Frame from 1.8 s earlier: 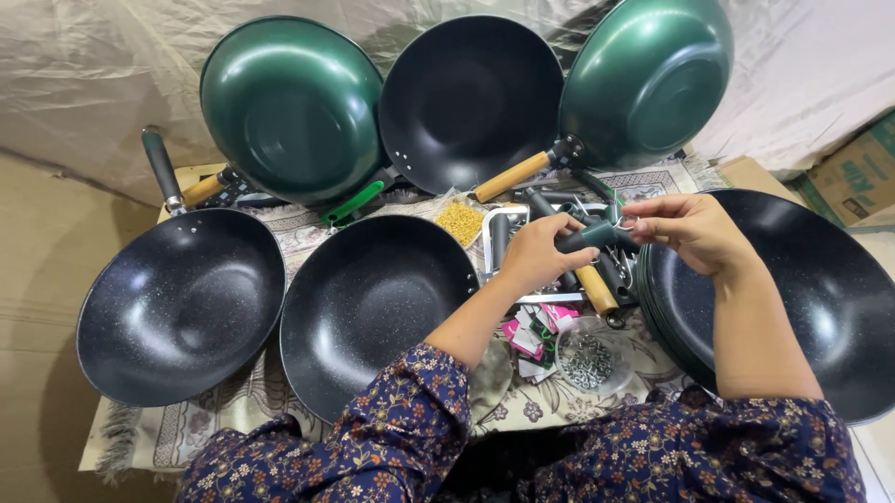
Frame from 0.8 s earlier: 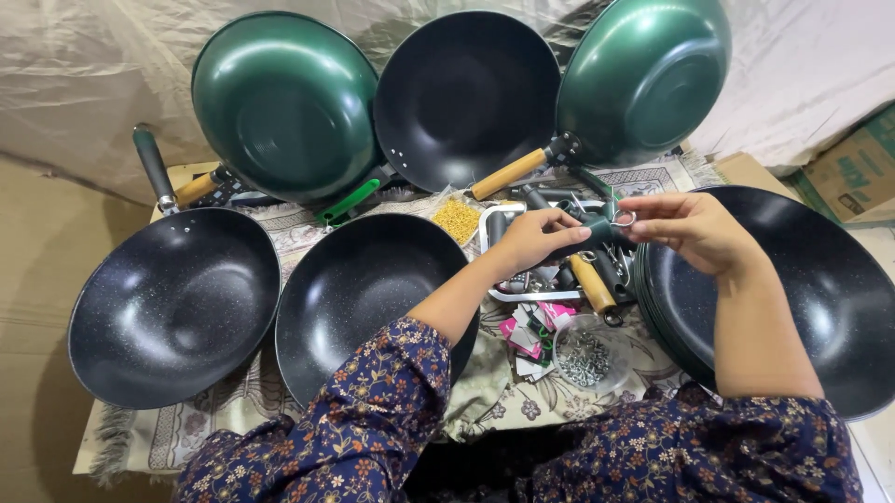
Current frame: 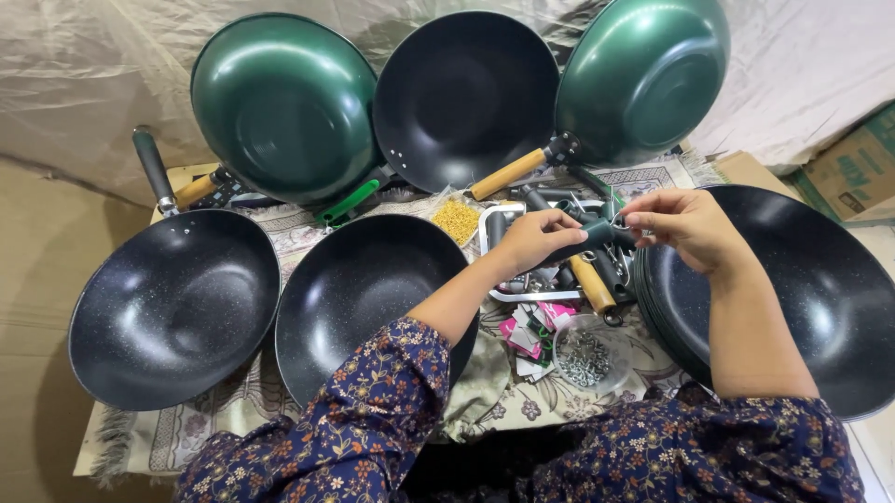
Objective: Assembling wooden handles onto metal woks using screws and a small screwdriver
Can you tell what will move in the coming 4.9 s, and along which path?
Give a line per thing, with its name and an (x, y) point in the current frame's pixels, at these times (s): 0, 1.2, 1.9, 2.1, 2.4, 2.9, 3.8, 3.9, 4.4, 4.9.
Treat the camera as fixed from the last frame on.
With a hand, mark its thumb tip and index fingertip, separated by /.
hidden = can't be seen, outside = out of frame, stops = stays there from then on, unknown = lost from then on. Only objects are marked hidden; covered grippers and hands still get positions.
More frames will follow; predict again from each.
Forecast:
right hand: (627, 221)/(624, 214) (626, 225)/(623, 220) (625, 220)/(623, 222) (624, 220)/(624, 223) (621, 217)/(624, 224) (624, 211)/(625, 222) (621, 229)/(624, 228) (619, 235)/(626, 233) (620, 223)/(623, 210) (640, 220)/(635, 212)

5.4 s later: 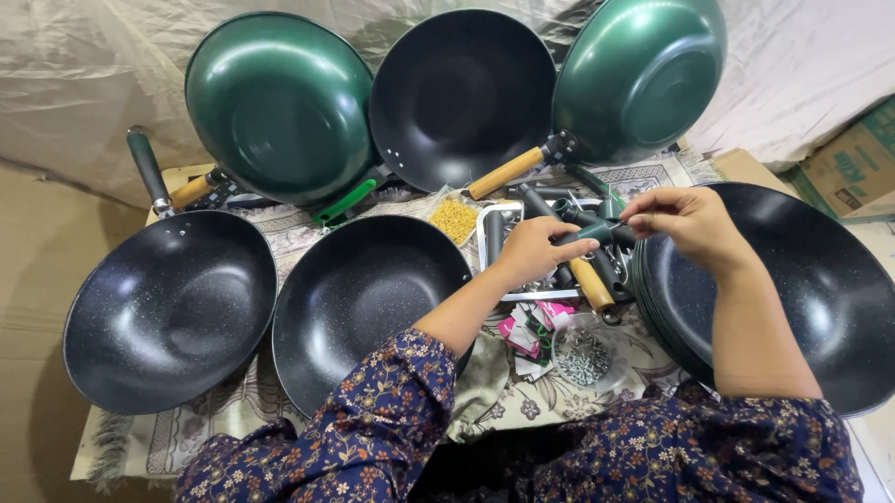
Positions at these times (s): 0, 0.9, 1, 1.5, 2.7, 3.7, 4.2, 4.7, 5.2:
right hand: (631, 222)/(626, 215) (623, 228)/(617, 220) (621, 229)/(618, 220) (632, 243)/(627, 229) (629, 227)/(630, 223) (631, 231)/(624, 212) (635, 227)/(625, 218) (617, 236)/(621, 231) (635, 233)/(629, 222)

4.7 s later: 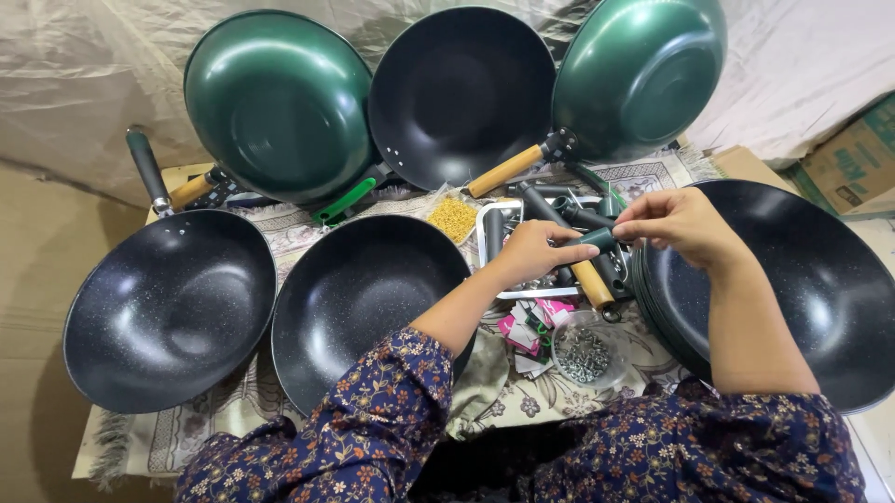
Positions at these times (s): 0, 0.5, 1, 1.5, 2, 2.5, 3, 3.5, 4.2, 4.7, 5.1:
right hand: (614, 234)/(619, 228) (633, 231)/(626, 219) (632, 233)/(627, 227) (635, 235)/(627, 220) (626, 228)/(627, 212) (633, 236)/(627, 223) (632, 234)/(628, 227) (625, 229)/(621, 230) (613, 231)/(612, 230) (609, 224)/(610, 227) (606, 222)/(610, 229)

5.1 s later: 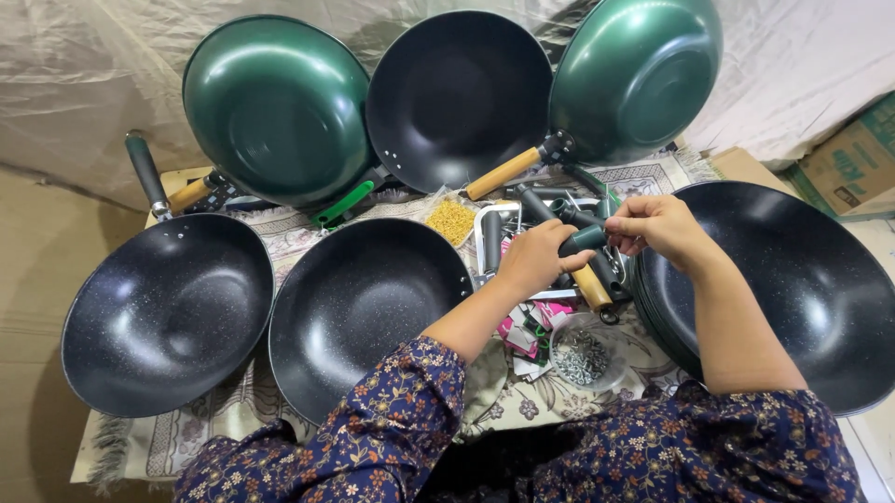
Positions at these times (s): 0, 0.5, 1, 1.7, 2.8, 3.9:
left hand: (593, 256)/(577, 238) (592, 257)/(577, 238) (593, 260)/(576, 238) (593, 257)/(576, 237) (569, 239)/(572, 233) (542, 252)/(531, 272)
right hand: (605, 223)/(609, 230) (603, 221)/(610, 234) (603, 222)/(604, 226) (612, 244)/(605, 219) (586, 268)/(580, 233) (590, 267)/(586, 229)

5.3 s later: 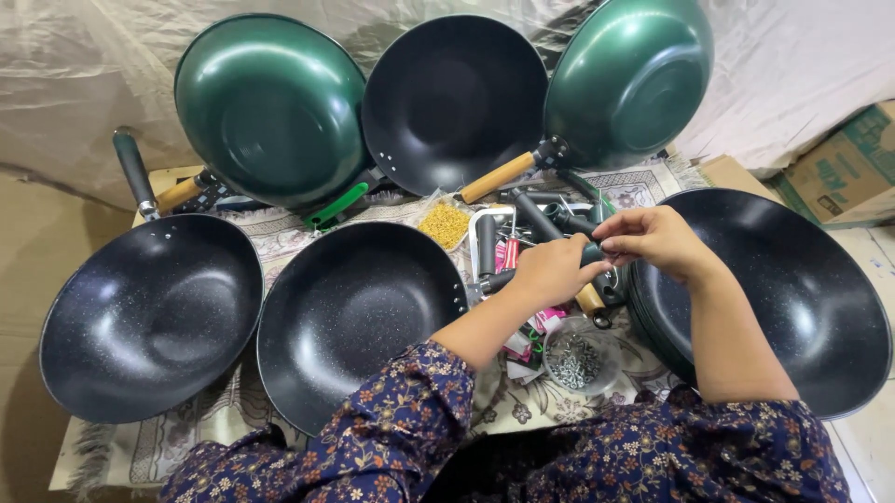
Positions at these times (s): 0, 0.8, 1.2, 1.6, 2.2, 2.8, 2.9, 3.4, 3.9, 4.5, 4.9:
left hand: (606, 266)/(584, 250) (592, 269)/(568, 255) (595, 274)/(569, 257) (599, 275)/(569, 260) (595, 276)/(567, 262) (592, 274)/(565, 259) stops
right hand: (602, 247)/(595, 233) (597, 239)/(604, 247) (598, 239)/(605, 250) (602, 271)/(593, 241) (599, 270)/(593, 249) (593, 261)/(593, 248) (595, 259)/(594, 252) (589, 238)/(592, 239) (592, 246)/(583, 212) (591, 244)/(589, 234) (586, 222)/(604, 259)

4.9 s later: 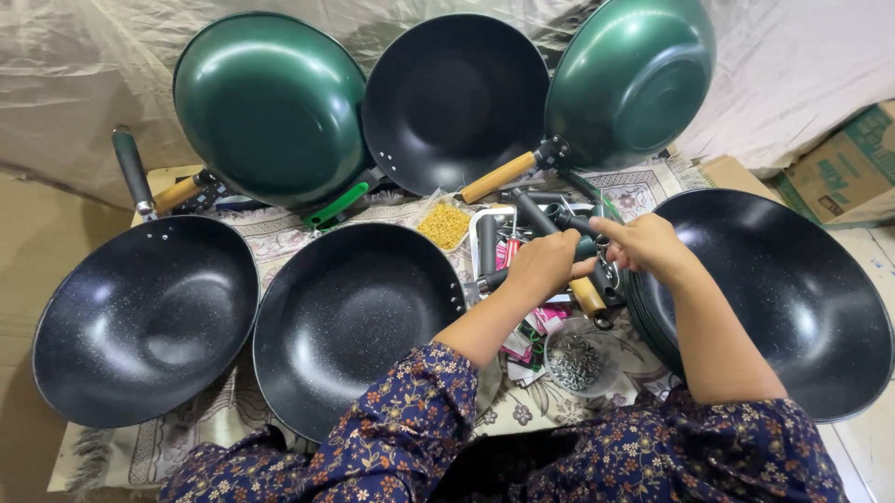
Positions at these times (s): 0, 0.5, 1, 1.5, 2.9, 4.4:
left hand: (598, 264)/(568, 252) (601, 267)/(570, 257) (603, 255)/(573, 263) (591, 258)/(578, 260) (585, 246)/(577, 248) (591, 253)/(584, 257)
right hand: (592, 222)/(609, 258) (614, 248)/(604, 243) (607, 253)/(605, 247) (606, 254)/(602, 244) (608, 244)/(605, 228) (616, 254)/(615, 249)

